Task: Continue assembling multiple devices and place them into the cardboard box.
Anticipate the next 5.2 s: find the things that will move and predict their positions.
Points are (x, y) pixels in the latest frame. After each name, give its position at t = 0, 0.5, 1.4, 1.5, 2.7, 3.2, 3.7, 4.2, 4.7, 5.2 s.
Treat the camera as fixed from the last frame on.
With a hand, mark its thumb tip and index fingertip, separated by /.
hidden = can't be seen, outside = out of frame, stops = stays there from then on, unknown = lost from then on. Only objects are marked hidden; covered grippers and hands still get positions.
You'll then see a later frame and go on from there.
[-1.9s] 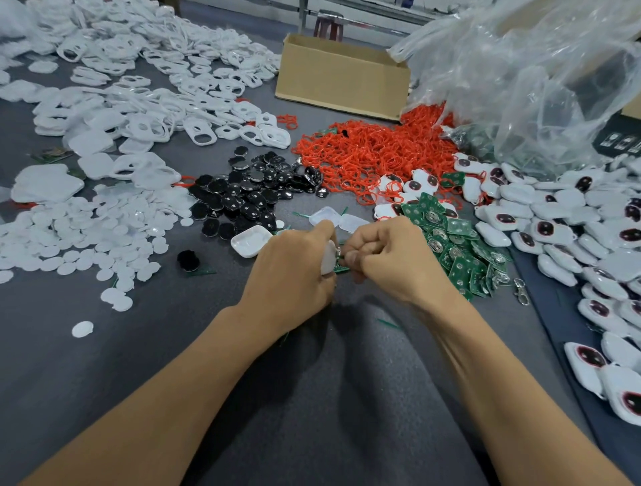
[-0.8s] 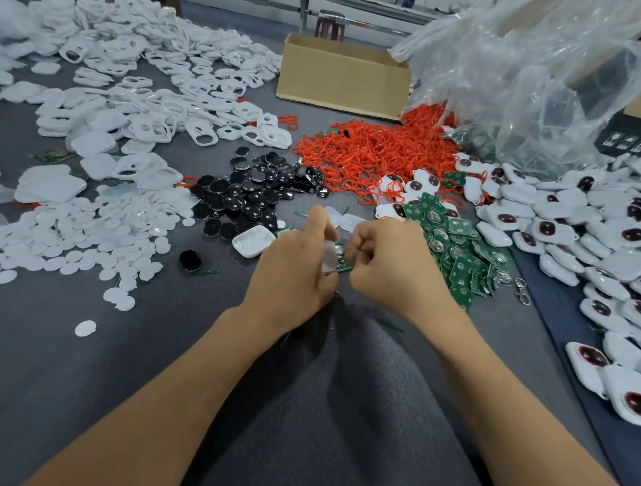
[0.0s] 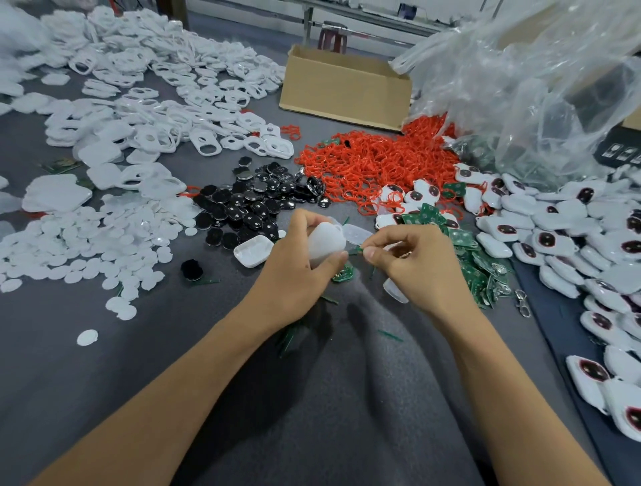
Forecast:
white device with red-rimmed black lens: (325, 241) (334, 242) (356, 231) (353, 229) (305, 265) (348, 239) (346, 245) (346, 245) (327, 254) (310, 241)
left hand: (348, 252)/(331, 225) (347, 254)/(339, 233) (342, 242)/(344, 218) (346, 241)/(344, 214) (274, 198)/(288, 181) (279, 209)/(297, 199) (280, 206)/(300, 202) (328, 243)/(338, 223) (281, 214)/(293, 203) (257, 198)/(269, 190)
right hand: (365, 250)/(362, 253) (344, 246)/(339, 234) (349, 238)/(353, 231) (352, 236)/(349, 220) (294, 279)/(314, 252) (336, 246)/(342, 224) (342, 262)/(330, 239) (342, 246)/(342, 225) (316, 258)/(314, 231) (284, 251)/(302, 221)

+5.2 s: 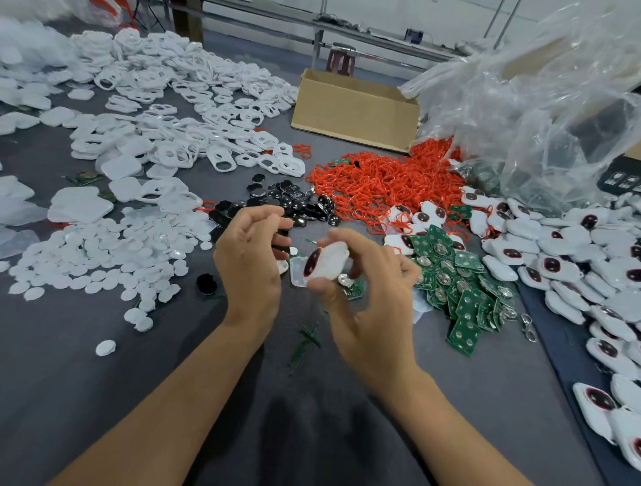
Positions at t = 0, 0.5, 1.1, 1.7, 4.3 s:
white device with red-rimmed black lens: (325, 263) (305, 271) (349, 251) (344, 246) hidden
left hand: (273, 218)/(286, 211) (269, 217)/(281, 210) (292, 220)/(311, 225) (340, 254)/(345, 226) unknown
right hand: (301, 272)/(318, 242) (287, 278)/(296, 241) (351, 243)/(350, 251) (347, 259)/(352, 233) unknown

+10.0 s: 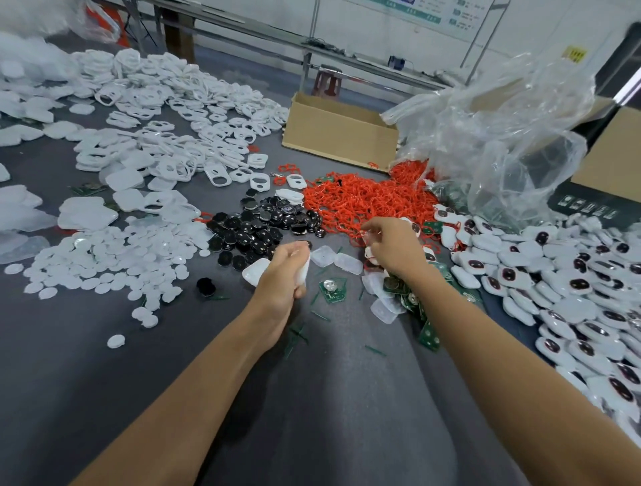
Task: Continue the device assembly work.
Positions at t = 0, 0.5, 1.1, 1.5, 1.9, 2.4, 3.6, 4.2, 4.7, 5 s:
white front shell with two holes: (302, 269) (312, 286) (316, 280) (309, 274) (322, 273) (338, 278) (334, 275) (331, 277) (296, 254) (299, 256)
red oval ring: hidden hidden (339, 262) (338, 266) (341, 268) (341, 270) (337, 270) (334, 271) (299, 250) (302, 252)
black oval lens: hidden (304, 245) (304, 245) (304, 245) (304, 245) (304, 245) (304, 245) (304, 245) (311, 235) (316, 229)
left hand: (306, 248)/(313, 248) (325, 272)/(335, 268) (337, 260)/(337, 255) (334, 268)/(334, 265) (333, 275)/(339, 256) (344, 285)/(348, 270) (328, 266)/(338, 264) (331, 271)/(339, 264) (290, 245)/(305, 239) (294, 247)/(306, 240)
right hand: (370, 235)/(364, 230) (362, 242)/(361, 242) (343, 260)/(341, 273) (342, 268)/(337, 267) (347, 269)/(346, 274) (349, 262)/(348, 265) (338, 274)/(339, 254) (343, 262)/(333, 260) (309, 245)/(302, 243) (327, 234)/(316, 228)

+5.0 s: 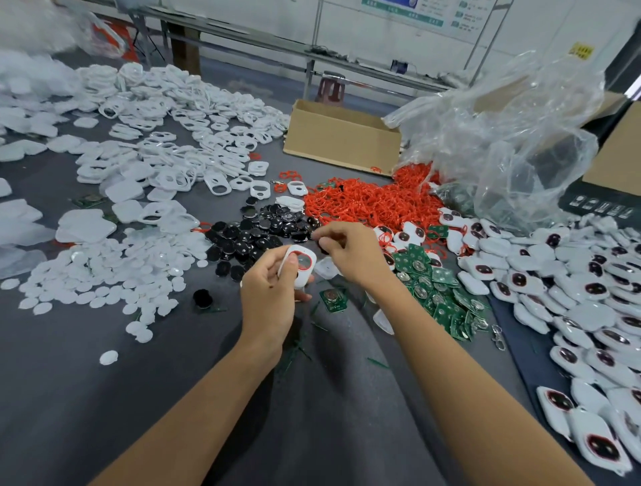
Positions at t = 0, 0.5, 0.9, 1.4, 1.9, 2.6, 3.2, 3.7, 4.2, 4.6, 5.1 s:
white front shell with two holes: (297, 266) (327, 276) (323, 276) (330, 276) (331, 264) (326, 286) (334, 295) (330, 285) stops
red oval ring: (301, 261) (329, 271) (324, 272) (332, 270) (329, 264) (323, 282) (328, 288) (321, 282) stops
black oval lens: (316, 236) (330, 271) (325, 272) (332, 270) (330, 265) (323, 282) (326, 288) (320, 282) stops
small white round button: hidden hidden hidden hidden hidden hidden hidden (339, 266) (336, 283) stops
left hand: (293, 256)/(304, 248) (328, 269)/(332, 261) (323, 269)/(330, 265) (328, 269)/(331, 264) (324, 258)/(325, 262) (321, 286)/(336, 288) (325, 286)/(335, 284) (322, 283)/(336, 282) (326, 278)/(337, 276) (325, 280)/(336, 277) (334, 285)/(339, 281)
right hand: (327, 242)/(317, 235) (331, 275)/(331, 264) (334, 275)/(330, 265) (334, 275)/(329, 267) (334, 268)/(338, 263) (301, 236)/(295, 241) (292, 260)/(284, 265) (339, 269)/(340, 265) (339, 282)/(340, 275) (334, 286)/(337, 278) (335, 286)/(345, 269)

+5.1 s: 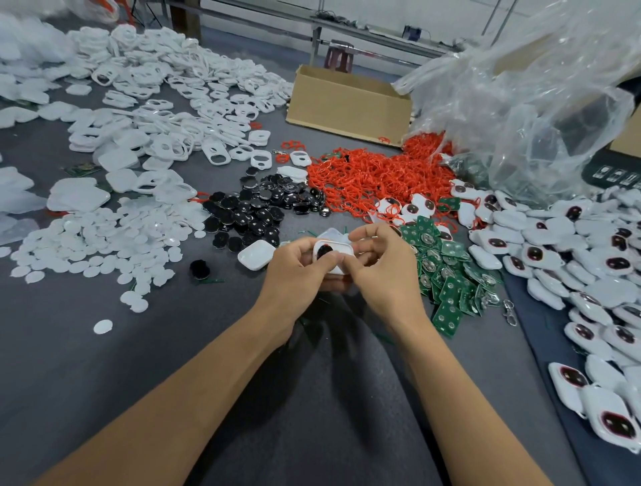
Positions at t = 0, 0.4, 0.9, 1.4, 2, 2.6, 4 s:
white front shell with two holes: (334, 257) (325, 252) (305, 250) (318, 258) (326, 254) (333, 251) (331, 255)
red oval ring: (324, 253) (315, 249) (296, 248) (307, 255) (316, 251) hidden hidden
black oval lens: (324, 253) (315, 249) (296, 248) (307, 255) (316, 251) (325, 251) (321, 253)
small white round button: (340, 259) (335, 254) (316, 251) (328, 260) (336, 257) hidden hidden
translucent plastic insert: hidden hidden (379, 265) (380, 265) (361, 235) (332, 250) (329, 254)
left hand: (337, 256)/(342, 252) (329, 252)/(335, 246) (301, 253)/(311, 244) (314, 259)/(324, 249) (323, 259)/(330, 244) (338, 272)/(341, 242) (325, 258)/(337, 246)
right hand: (337, 257)/(348, 240) (351, 235)/(345, 236) (395, 265)/(374, 251) (395, 265)/(388, 253) (380, 231)/(376, 218) (350, 250)/(349, 247) (420, 261)/(435, 252)

